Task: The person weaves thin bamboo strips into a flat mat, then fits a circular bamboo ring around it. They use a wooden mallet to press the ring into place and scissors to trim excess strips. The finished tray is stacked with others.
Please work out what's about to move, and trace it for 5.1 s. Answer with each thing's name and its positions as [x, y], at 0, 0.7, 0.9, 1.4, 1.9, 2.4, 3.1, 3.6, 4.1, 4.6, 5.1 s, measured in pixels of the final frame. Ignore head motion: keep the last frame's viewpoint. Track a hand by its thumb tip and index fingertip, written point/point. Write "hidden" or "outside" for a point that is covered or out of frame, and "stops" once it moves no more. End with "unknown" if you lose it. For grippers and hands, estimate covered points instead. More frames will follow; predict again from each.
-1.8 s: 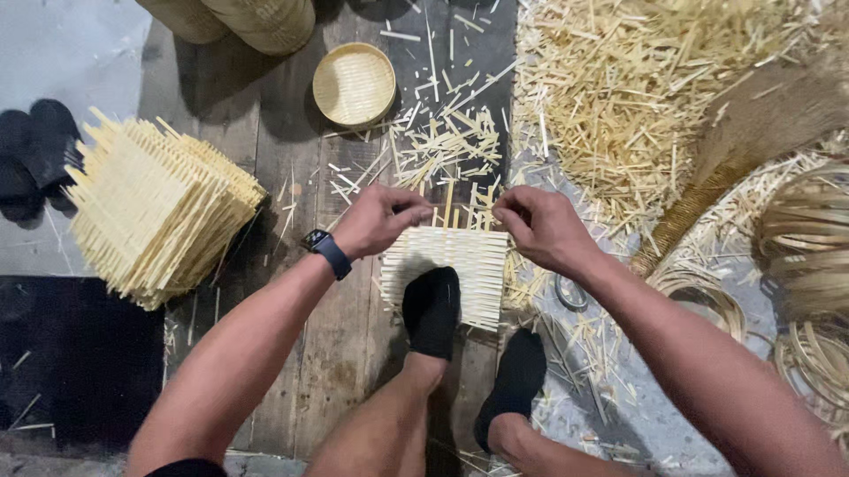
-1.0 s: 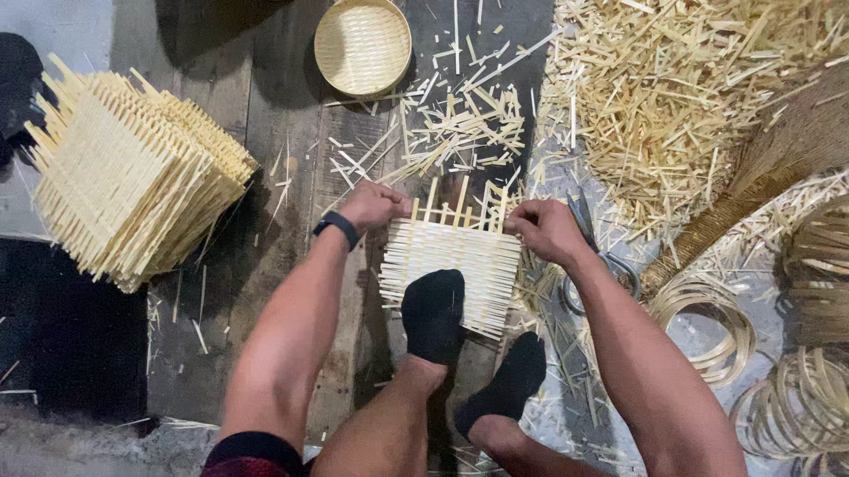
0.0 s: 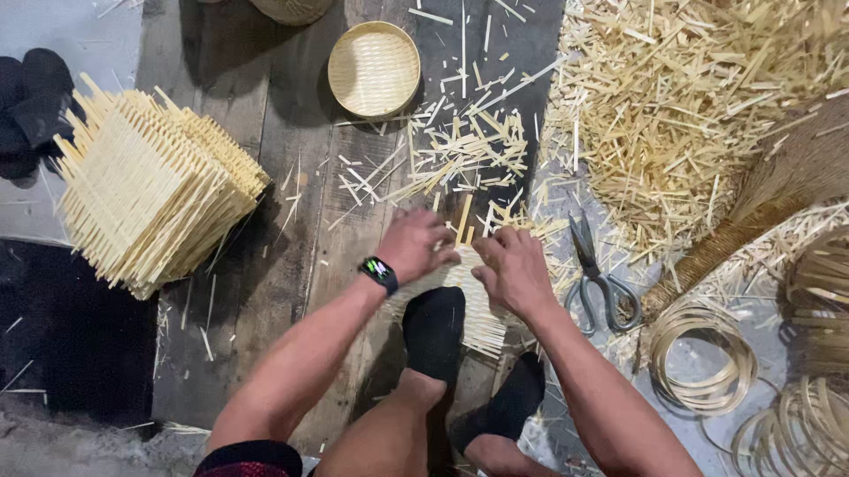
thin bamboo strip: hidden hidden hidden [475, 185] [469, 223] [471, 236] hidden hidden hidden hidden hidden
left hand: [455, 260]/[447, 241] [357, 153]/[355, 147] [389, 186]/[395, 180] [436, 168]/[433, 170] [428, 210]/[423, 214] [423, 229]/[420, 205] [449, 258]/[447, 229] [421, 233]/[419, 209] [443, 235]/[442, 217] [504, 259]/[514, 230] [438, 202]/[429, 205]
right hand: [475, 273]/[478, 245] [559, 288]/[568, 273] [529, 259]/[544, 232] [520, 198]/[518, 196] [516, 232]/[514, 231] [520, 241]/[519, 230] [502, 243]/[514, 222] [689, 278]/[693, 271] [659, 285]/[655, 292] [566, 303]/[564, 302] [523, 220]/[529, 219]

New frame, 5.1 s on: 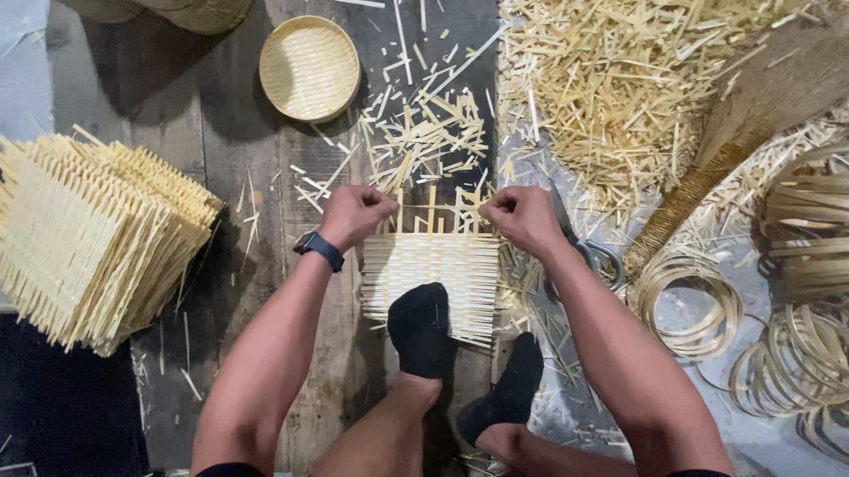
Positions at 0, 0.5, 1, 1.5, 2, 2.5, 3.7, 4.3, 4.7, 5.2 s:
circular bamboo ring: hidden hidden hidden hidden hidden hidden [717, 435] [456, 464] outside [465, 378]
thin bamboo strip: [438, 207] [436, 235] [439, 234] [438, 230] hidden hidden hidden hidden hidden hidden
left hand: [395, 205]/[387, 209] [387, 218]/[388, 221] [400, 230]/[400, 204] [433, 252]/[419, 239] [361, 281]/[335, 247] [322, 445]/[308, 421] outside/[404, 399] [444, 350]/[478, 393] [443, 337]/[450, 398] [409, 311]/[423, 334]
right hand: [484, 210]/[491, 208] [481, 234]/[484, 230] [481, 236]/[485, 215] [450, 249]/[449, 227] [626, 263]/[660, 257] [649, 309]/[662, 304] [660, 389]/[650, 386] outside [434, 452]/[444, 442] [559, 368]/[531, 344]

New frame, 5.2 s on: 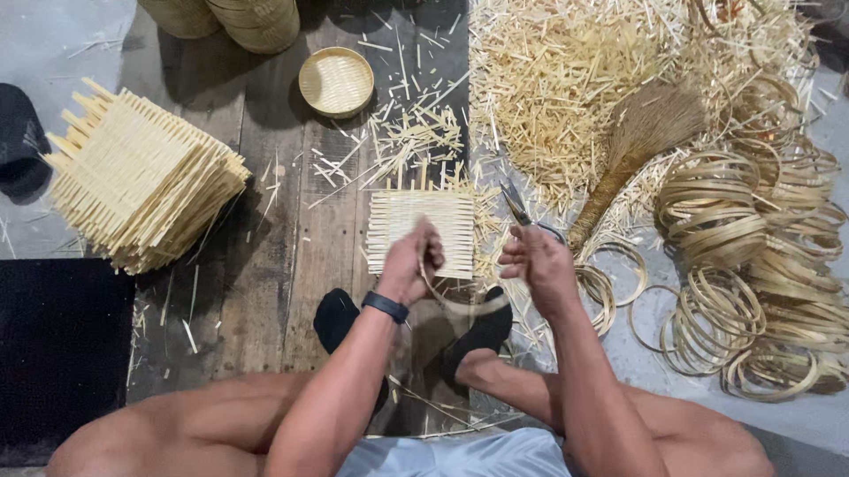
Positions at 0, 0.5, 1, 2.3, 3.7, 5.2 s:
woven bamboo mat: [422, 232] [422, 232] [422, 232] [422, 232] [422, 232] [419, 252]
circular bamboo ring: [464, 272] [453, 272] [429, 239] [423, 243] [426, 252] [417, 254]
left hand: [423, 218]/[433, 238] [416, 210]/[409, 240] [384, 210]/[386, 217] [388, 236]/[381, 232] [425, 195]/[425, 191] [381, 231]/[374, 230]
right hand: [529, 227]/[510, 232] [505, 218]/[498, 243] [477, 226]/[478, 225] [465, 231]/[469, 226] [426, 266]/[431, 283] [412, 215]/[421, 202]

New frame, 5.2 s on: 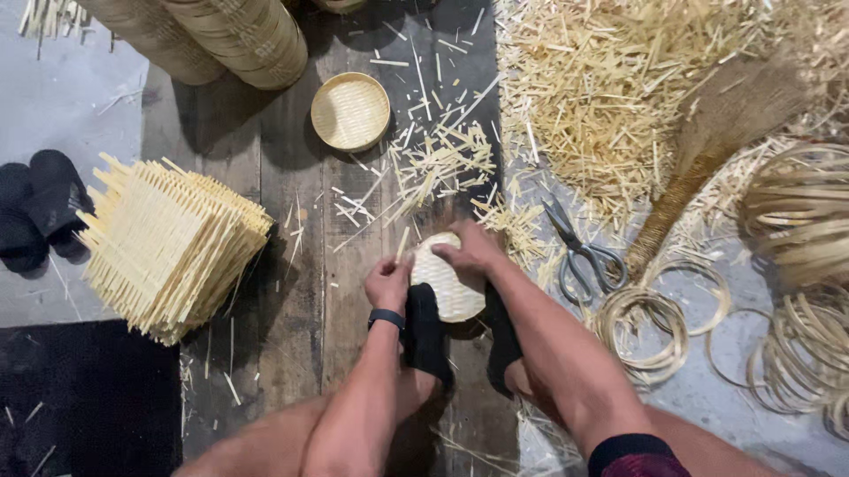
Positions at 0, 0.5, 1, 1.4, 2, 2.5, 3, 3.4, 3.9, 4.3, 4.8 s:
woven bamboo mat: [447, 278] [456, 268] [456, 268] [456, 268] [460, 287] [461, 277] [464, 280] [466, 282] [464, 279] [464, 281] [451, 278]
circular bamboo ring: [447, 276] [456, 267] [456, 267] [456, 267] [456, 288] [459, 278] [462, 280] [465, 282] [462, 281] [462, 282] [450, 279]
round wooden press with block handle: hidden [453, 288] [451, 288] [464, 258] [477, 279] [479, 269] [479, 270] [479, 272] [476, 271] [476, 272] [461, 269]
metal scissors: [578, 249] [578, 249] [578, 249] [578, 249] [567, 262] [568, 293] [541, 274] [539, 271] [532, 269] stops
left hand: [405, 260]/[399, 258] [362, 284]/[358, 278] [383, 288]/[379, 282] [399, 276]/[395, 267] [496, 301]/[458, 261] [497, 290]/[460, 248] [488, 295]/[469, 248] [474, 300]/[481, 252] [498, 291]/[459, 249] [487, 302]/[479, 256] [483, 285]/[437, 250]
right hand: [433, 249]/[443, 232] [451, 309]/[449, 294] [476, 311]/[480, 259] [459, 291]/[469, 236] [578, 294]/[592, 272] [565, 309]/[587, 297] [556, 286]/[569, 276] [556, 276]/[568, 268] [544, 281]/[568, 274] [551, 279]/[564, 274] [541, 285]/[561, 268]

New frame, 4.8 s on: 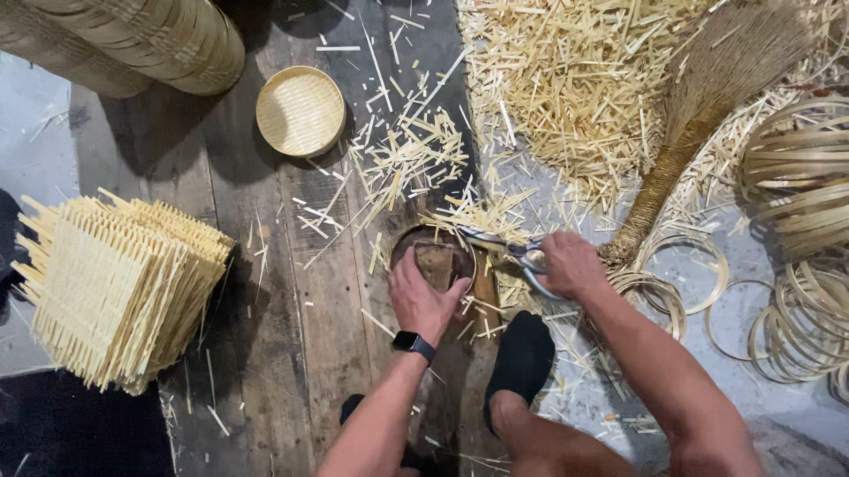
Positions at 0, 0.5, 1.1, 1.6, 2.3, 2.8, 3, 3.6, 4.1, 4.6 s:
circular bamboo ring: [434, 265] [439, 268] [441, 272] [440, 274] [446, 277] [445, 279] [447, 283] [456, 297] stops
round wooden press with block handle: [434, 265] [442, 266] [444, 272] [443, 274] [449, 277] [448, 279] [452, 284] [460, 297] [463, 305] [463, 305]
metal scissors: [515, 250] [514, 260] [498, 247] [503, 251] [525, 255] [515, 254] [506, 258] [553, 234] stops
left hand: [459, 280]/[406, 247] [449, 291]/[431, 242] [438, 300]/[451, 252] [457, 299]/[421, 246] [463, 306]/[430, 250] [461, 309]/[434, 251] [458, 317]/[443, 254] [446, 260]/[423, 243] [451, 272]/[442, 262] [425, 299]/[420, 298]
right hand: [527, 269]/[548, 248] [521, 265]/[547, 252] [507, 267]/[532, 247] [519, 263]/[540, 256] [528, 273]/[557, 274] [525, 271]/[548, 260] [522, 276]/[545, 253] [547, 262]/[566, 236] [490, 279]/[495, 281] [499, 302]/[499, 303]

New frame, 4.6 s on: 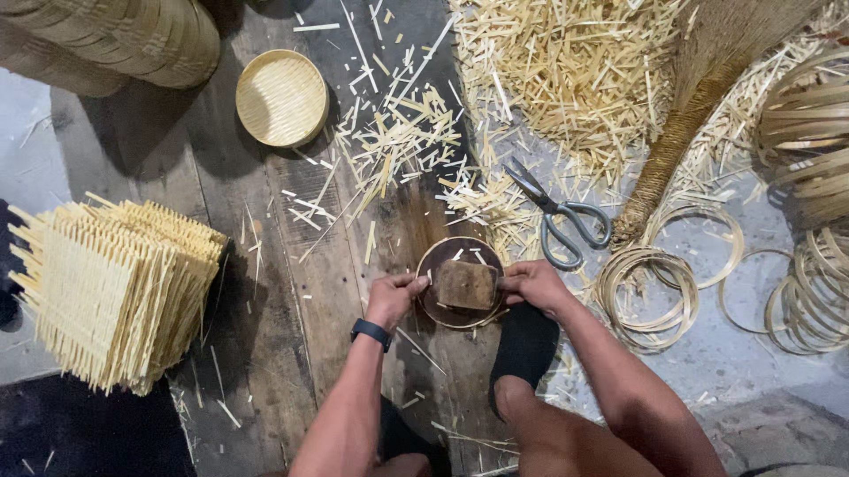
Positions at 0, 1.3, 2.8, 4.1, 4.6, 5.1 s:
woven bamboo mat: hidden [445, 269] [475, 243] [290, 90] [281, 91] [308, 95]
circular bamboo ring: [460, 282] [445, 266] [475, 243] [290, 90] [281, 91] [308, 95]
round wooden press with block handle: [463, 284] [473, 271] [567, 241] [564, 248] [554, 251] [554, 251]
left hand: [424, 280]/[420, 279] [439, 274]/[426, 255] [519, 292]/[505, 260] [312, 142]/[317, 134] [309, 135]/[295, 118] [273, 111]/[263, 114]
right hand: [500, 280]/[500, 282] [452, 288]/[483, 247] [548, 252]/[591, 222] [551, 258]/[599, 226] [556, 239]/[607, 208] [339, 69]/[350, 54]

